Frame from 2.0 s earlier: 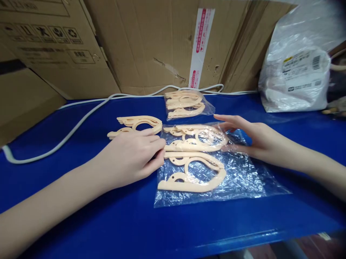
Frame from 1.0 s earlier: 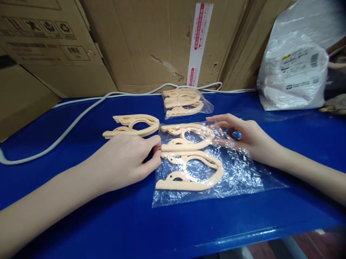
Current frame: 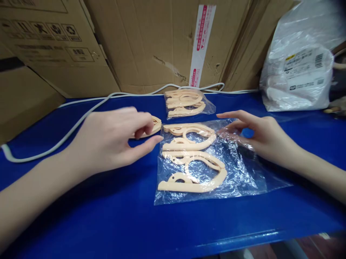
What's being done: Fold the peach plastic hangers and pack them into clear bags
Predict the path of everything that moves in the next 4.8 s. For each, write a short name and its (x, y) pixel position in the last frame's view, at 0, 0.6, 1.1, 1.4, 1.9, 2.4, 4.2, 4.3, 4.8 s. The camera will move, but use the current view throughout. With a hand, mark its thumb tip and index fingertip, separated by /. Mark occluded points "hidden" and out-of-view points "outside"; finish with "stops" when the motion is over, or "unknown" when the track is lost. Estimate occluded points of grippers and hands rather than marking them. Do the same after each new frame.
peach folding plastic hanger: (151, 124) (141, 125) (143, 120) (173, 139) (197, 148) (215, 152) (265, 140) (265, 140) (264, 149)
left hand: (155, 136)/(144, 137) (151, 140)/(147, 114) (154, 132)/(147, 107) (182, 159)/(172, 119) (191, 171)/(191, 124) (197, 178)/(193, 127) (166, 157)/(183, 139) stops
right hand: (224, 135)/(216, 119) (233, 128)/(226, 125) (237, 123)/(230, 116) (226, 169)/(203, 151) (230, 161)/(222, 157) (224, 179)/(212, 126) (265, 148)/(247, 121) (265, 148)/(247, 123) (267, 157)/(246, 136)

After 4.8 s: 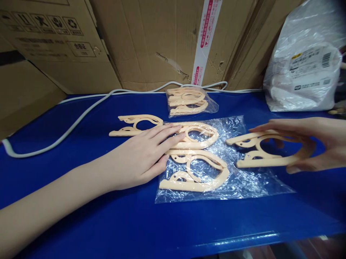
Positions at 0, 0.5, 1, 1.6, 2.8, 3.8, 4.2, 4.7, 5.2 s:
peach folding plastic hanger: (270, 149) (247, 157) (225, 164) (202, 170) (198, 172) stops
left hand: (169, 153)/(186, 138) (170, 154)/(186, 138) (165, 175)/(189, 141) (161, 179)/(188, 141) (165, 159)/(158, 163) (169, 189)/(139, 190) (162, 133)/(152, 134) (158, 135)/(145, 111) (157, 133)/(140, 120)

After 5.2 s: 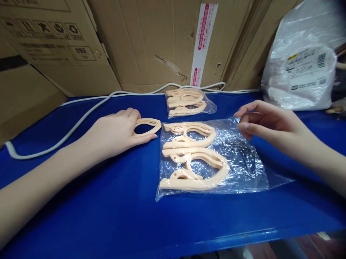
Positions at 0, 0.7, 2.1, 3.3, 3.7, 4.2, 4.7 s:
peach folding plastic hanger: (142, 127) (162, 136) (214, 164) (261, 143) (214, 144) (205, 145) (195, 145)
left hand: (155, 133)/(139, 121) (181, 157)/(159, 121) (211, 195)/(208, 142) (188, 173)/(194, 131) (187, 172)/(193, 134) (185, 172)/(189, 137) (176, 143)/(184, 126)
right hand: (238, 127)/(236, 119) (239, 146)/(231, 132) (222, 194)/(206, 145) (268, 145)/(255, 117) (230, 164)/(217, 114) (235, 153)/(221, 118) (230, 142)/(220, 114)

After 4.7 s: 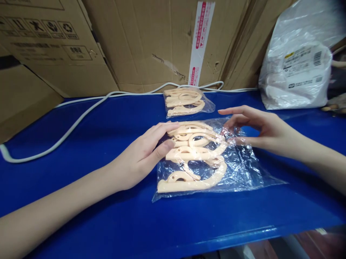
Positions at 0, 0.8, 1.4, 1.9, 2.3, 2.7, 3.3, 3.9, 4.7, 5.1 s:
peach folding plastic hanger: (193, 175) (193, 175) hidden hidden hidden hidden (200, 172) hidden hidden hidden
peach folding plastic hanger: (195, 145) (198, 140) (198, 140) (194, 131) (194, 133) (194, 143) (198, 148) (220, 101) hidden hidden
clear plastic bag of peach hangers: (205, 158) (206, 159) (205, 156) (203, 152) (200, 153) (197, 151) (201, 158) (224, 109) (188, 86) (186, 87)
left hand: (175, 144)/(183, 127) (219, 175)/(221, 141) (224, 154)/(242, 129) (227, 156)/(233, 155) (226, 160)/(225, 161) (228, 178)/(224, 176) (229, 202)/(232, 192) (264, 145)/(255, 143) (198, 94)/(205, 93) (195, 99)/(199, 99)
right hand: (229, 142)/(219, 114) (228, 126)/(218, 122) unknown

